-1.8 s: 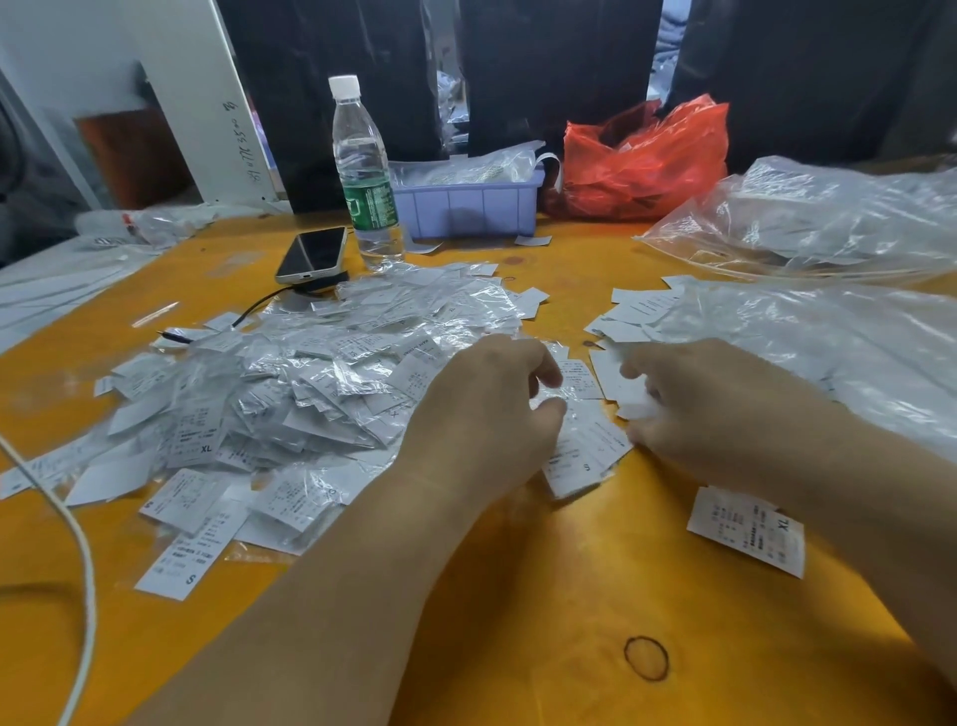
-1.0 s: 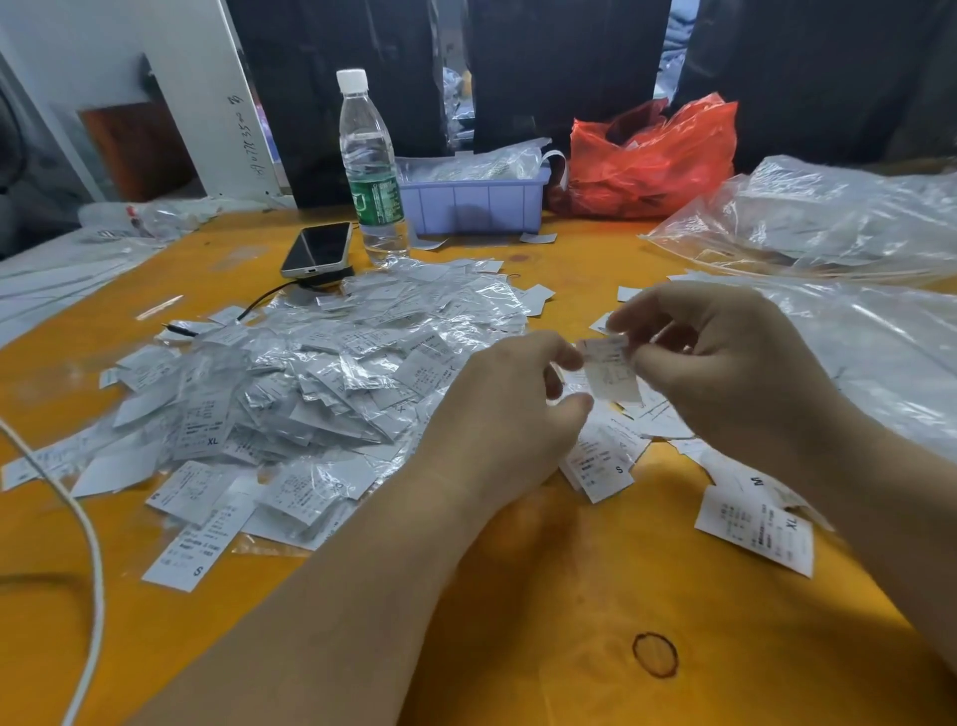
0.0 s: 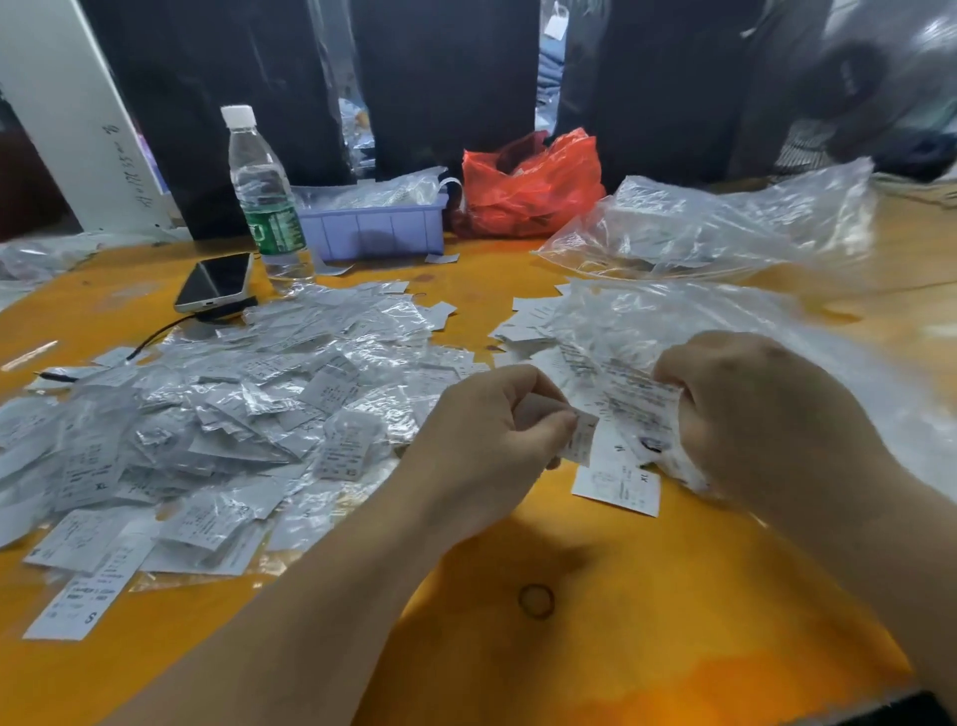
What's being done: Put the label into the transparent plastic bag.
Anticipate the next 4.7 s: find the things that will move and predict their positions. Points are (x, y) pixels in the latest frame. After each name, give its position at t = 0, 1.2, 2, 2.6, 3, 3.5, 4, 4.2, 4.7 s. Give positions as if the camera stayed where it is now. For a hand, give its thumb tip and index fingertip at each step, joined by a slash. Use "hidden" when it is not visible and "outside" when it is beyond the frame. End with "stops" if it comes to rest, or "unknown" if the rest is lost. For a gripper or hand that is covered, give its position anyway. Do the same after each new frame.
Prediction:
white paper label marked L: (562, 428) (557, 432) (519, 397) (492, 372) (473, 358) (448, 339) (424, 321) (426, 322) (446, 346)
small transparent plastic sleeve: hidden hidden (558, 312) (493, 331) (477, 351) (478, 329) (501, 311) (500, 313) (514, 322)
left hand: (573, 409)/(574, 425) (576, 422)/(578, 436) (482, 363)/(507, 363) (487, 355)/(501, 367) (454, 335)/(466, 359) (473, 334)/(471, 360) (442, 324)/(423, 278) (441, 327)/(438, 296) (449, 350)/(470, 331)
right hand: (700, 395)/(663, 391) (679, 423)/(677, 417) (564, 305)/(570, 259) (476, 334)/(488, 305) (469, 395)/(451, 365) (481, 355)/(470, 362) (510, 319)/(520, 341) (508, 325)/(522, 349) (508, 324)/(541, 338)

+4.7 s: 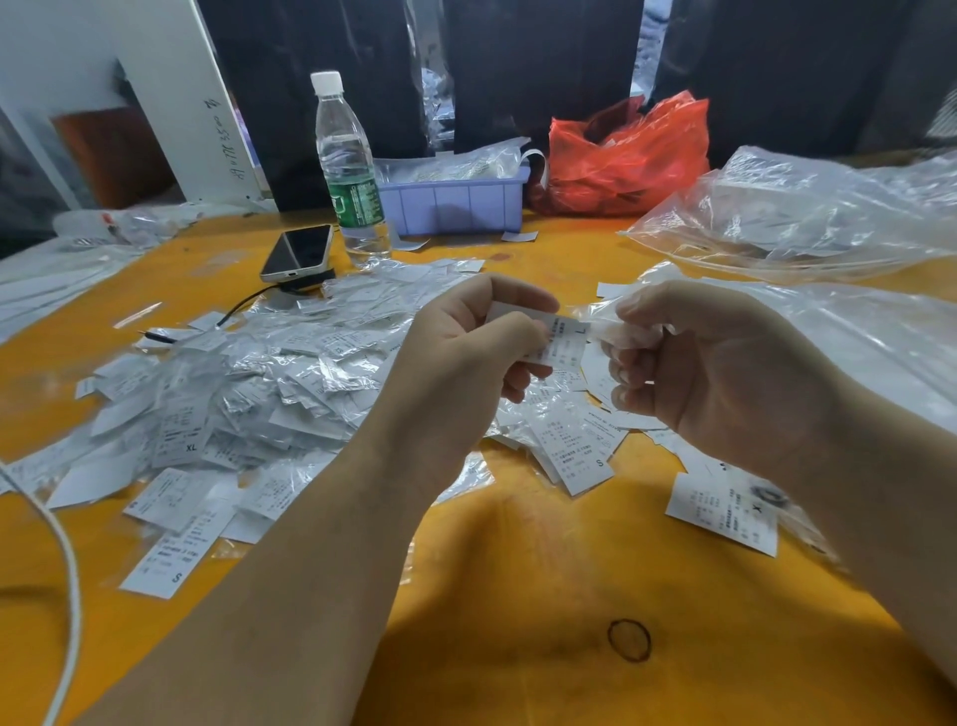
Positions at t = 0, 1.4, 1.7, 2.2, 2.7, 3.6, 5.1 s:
white paper label marked L: (538, 335) (558, 357) (541, 348) (515, 333) (537, 343) (540, 347) (531, 333)
small transparent plastic sleeve: (619, 311) (601, 307) (590, 316) (586, 323) (591, 320) (602, 309) (588, 329)
left hand: (541, 339)/(569, 319) (556, 324)/(582, 353) (576, 330)/(579, 359) (568, 321)/(563, 323) (571, 339)/(565, 319) (566, 333)/(567, 332) (554, 312)/(553, 318)
right hand: (608, 313)/(655, 333) (594, 313)/(584, 331) (571, 326)/(562, 354) (584, 336)/(586, 345) (587, 351)/(583, 354) (590, 340)/(601, 352) (566, 370)/(569, 378)

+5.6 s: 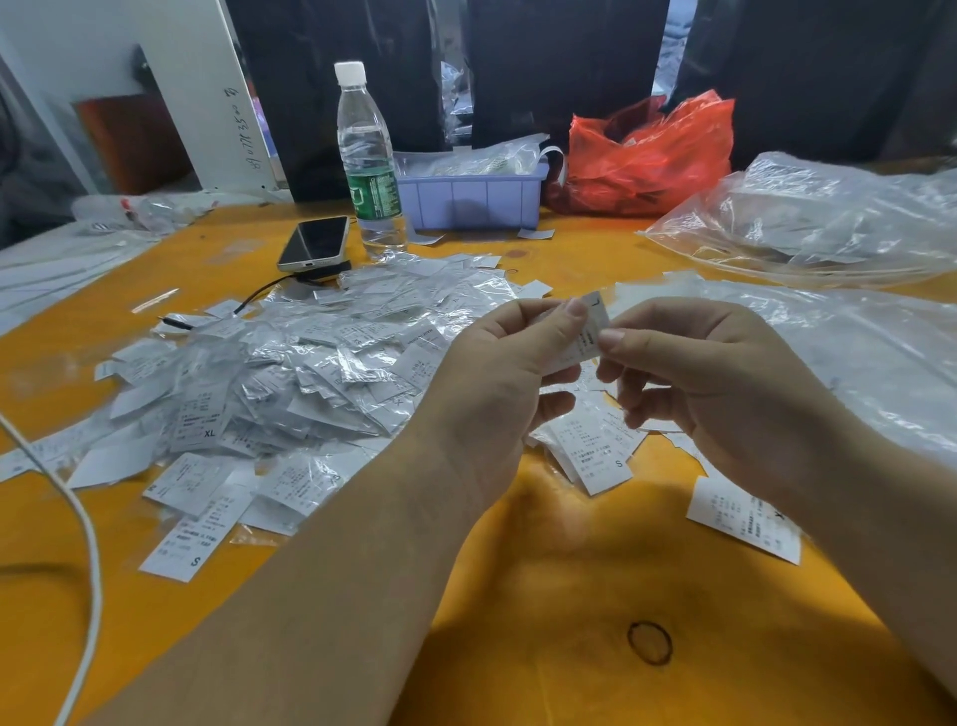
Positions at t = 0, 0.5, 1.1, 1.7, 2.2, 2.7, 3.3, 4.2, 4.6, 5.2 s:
white paper label marked L: (573, 331) (564, 307) (599, 333) (602, 330) (650, 329) (644, 328) (648, 305) (541, 388) (568, 417) hidden
small transparent plastic sleeve: (616, 311) (613, 301) (627, 320) (626, 322) (650, 325) (646, 322) (648, 302) (545, 391) (571, 420) hidden
white paper label marked S: hidden hidden hidden hidden hidden hidden hidden hidden (634, 402) (628, 375)
left hand: (595, 305)/(591, 316) (557, 310)/(567, 308) (588, 335)/(591, 335) (591, 320)/(589, 327) (601, 334)/(603, 341) (589, 342)/(599, 350) (584, 339)/(601, 341) (525, 338)/(527, 340) (542, 366)/(528, 340) (599, 336)/(595, 384)
right hand: (607, 346)/(586, 359) (606, 334)/(605, 349) (624, 321)/(608, 337) (615, 331)/(601, 349) (612, 332)/(593, 340) (606, 335)/(585, 343) (603, 347)/(590, 338) (635, 338)/(619, 335) (633, 404)/(660, 407) (583, 375)/(575, 370)

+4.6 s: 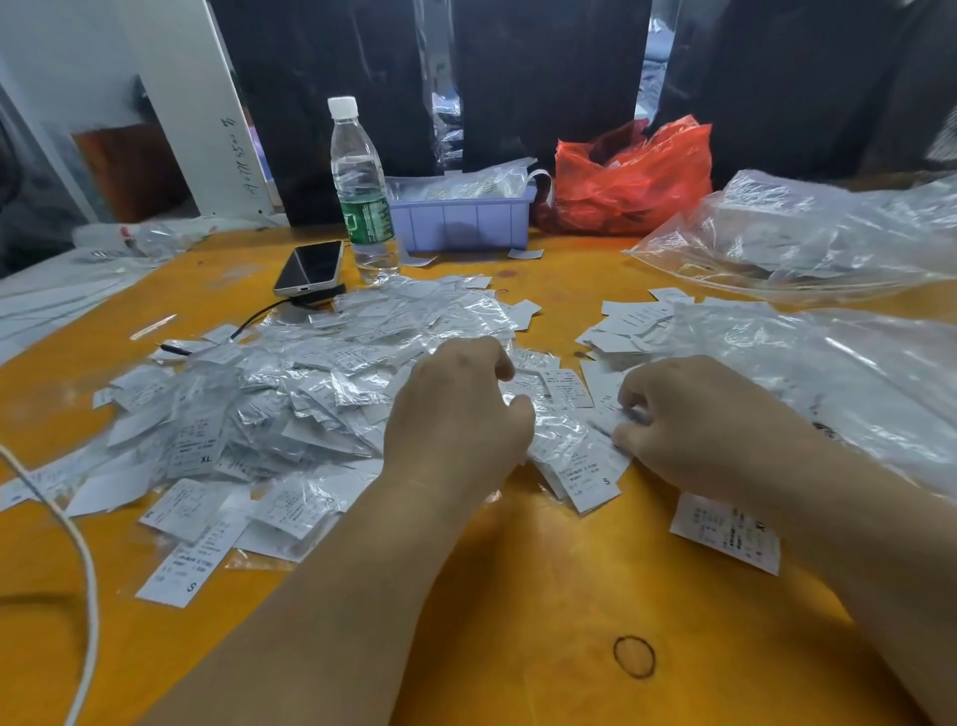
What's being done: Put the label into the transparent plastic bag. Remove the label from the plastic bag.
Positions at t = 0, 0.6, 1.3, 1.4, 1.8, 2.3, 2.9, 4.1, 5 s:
white paper label marked S: (618, 419) (608, 395) (578, 367) (580, 362) (582, 369) (599, 372) (663, 438) (758, 474) (517, 362)
left hand: (527, 386)/(513, 362) (578, 358)/(576, 404) (572, 370)/(563, 336) (571, 374)/(573, 351) (578, 374)/(575, 403) (565, 364)/(534, 355) (654, 431)/(657, 439) (763, 462)/(763, 476) (510, 350)/(511, 312)
right hand: (616, 421)/(642, 423) (565, 395)/(557, 390) (589, 378)/(592, 340) (594, 374)/(593, 340) (602, 344)/(597, 355) (610, 347)/(607, 347) (776, 440)/(715, 407) (841, 482)/(806, 446) (616, 322)/(646, 291)

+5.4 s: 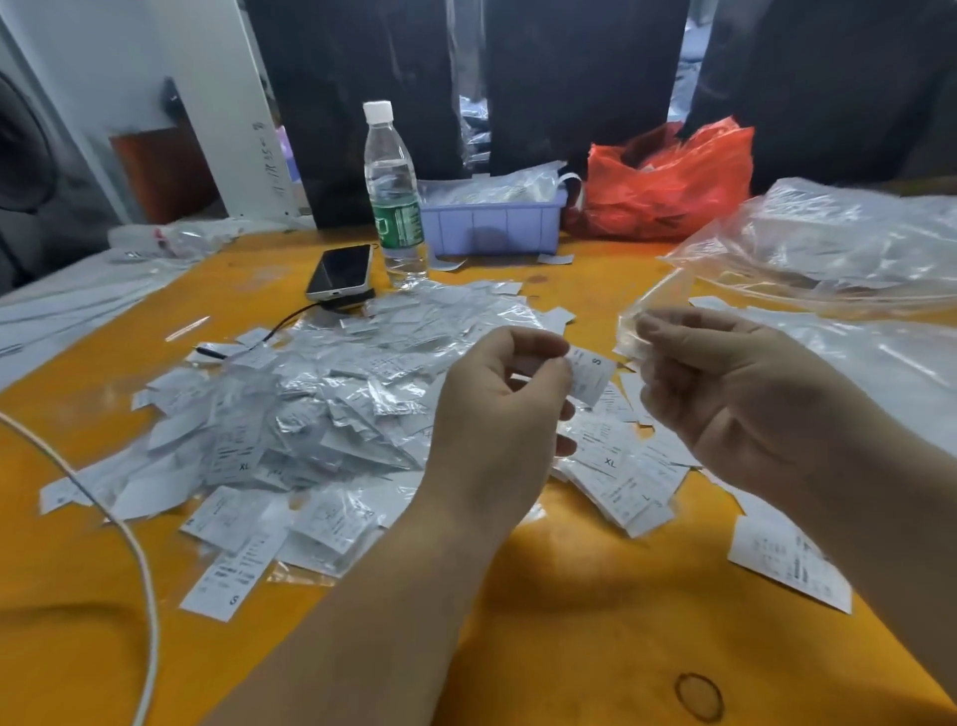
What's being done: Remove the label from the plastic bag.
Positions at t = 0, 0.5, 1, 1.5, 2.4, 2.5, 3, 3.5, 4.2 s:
small transparent plastic sleeve: (648, 316) (670, 336) (660, 337) (660, 339) (656, 332) (655, 335) (665, 338) (644, 346) (622, 356)
left hand: (565, 361)/(576, 349) (584, 373)/(570, 355) (596, 383)/(584, 364) (594, 379)/(580, 364) (583, 376)/(569, 361) (577, 375)/(564, 358) (594, 383)/(580, 369) (582, 377)/(572, 365) (579, 370)/(561, 359)
right hand: (640, 336)/(632, 324) (638, 348)/(651, 331) (632, 355)/(654, 350) (629, 356)/(660, 358) (628, 368)/(643, 335) (633, 374)/(641, 333) (639, 349)/(650, 341) (618, 379)/(635, 356) (588, 400)/(566, 395)

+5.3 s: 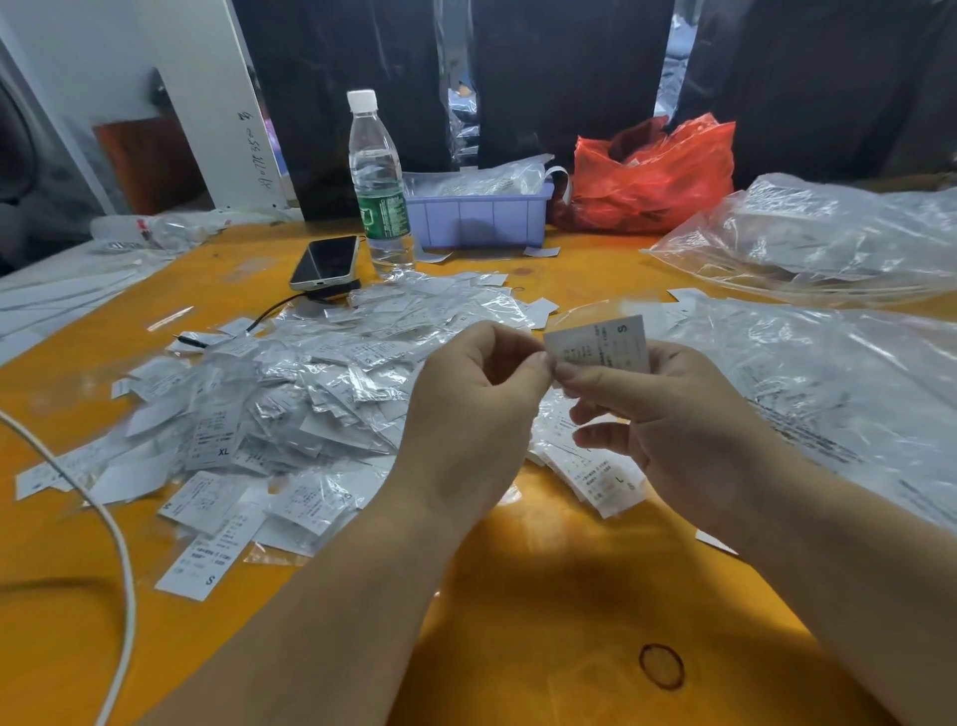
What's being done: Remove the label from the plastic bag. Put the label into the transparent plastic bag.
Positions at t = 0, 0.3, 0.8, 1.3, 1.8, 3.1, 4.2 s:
white paper label marked S: (598, 347) (603, 351) (565, 373) (546, 446) (546, 446) (546, 446) hidden
small transparent plastic sleeve: (598, 341) (603, 344) (568, 373) (549, 447) (549, 447) (549, 447) hidden
white paper label with punched hole: hidden hidden hidden hidden (641, 429) (554, 371) (816, 470)
left hand: (548, 350)/(555, 356) (551, 337)/(566, 368) (535, 347)/(545, 360) (520, 391)/(520, 370) (533, 410)/(548, 399) (545, 368)/(565, 375) (759, 423)/(791, 438)
right hand: (559, 378)/(546, 367) (565, 392)/(541, 380) (566, 374)/(573, 360) (588, 365)/(589, 345) (652, 432)/(604, 390) (572, 362)/(572, 349) (907, 475)/(832, 440)

